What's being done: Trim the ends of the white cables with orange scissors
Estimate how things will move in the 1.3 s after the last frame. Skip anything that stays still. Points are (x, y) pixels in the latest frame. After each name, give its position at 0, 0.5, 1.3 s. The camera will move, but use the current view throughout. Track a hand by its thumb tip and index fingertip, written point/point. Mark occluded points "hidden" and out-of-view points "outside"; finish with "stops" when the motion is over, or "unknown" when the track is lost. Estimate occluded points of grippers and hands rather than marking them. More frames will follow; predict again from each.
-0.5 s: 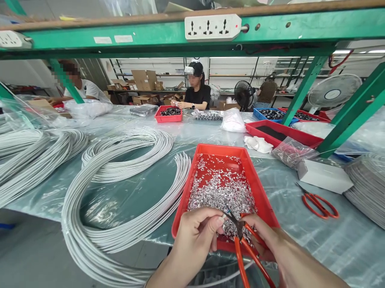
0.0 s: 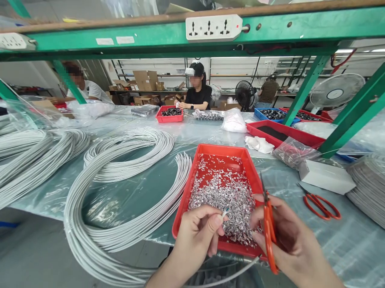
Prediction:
orange-handled scissors: (268, 224) (250, 211) (251, 211)
left hand: (223, 213)/(225, 225) (226, 223)/(232, 225) (231, 220)/(233, 235)
right hand: (252, 227)/(257, 200) (234, 220)/(238, 191) (232, 224)/(237, 191)

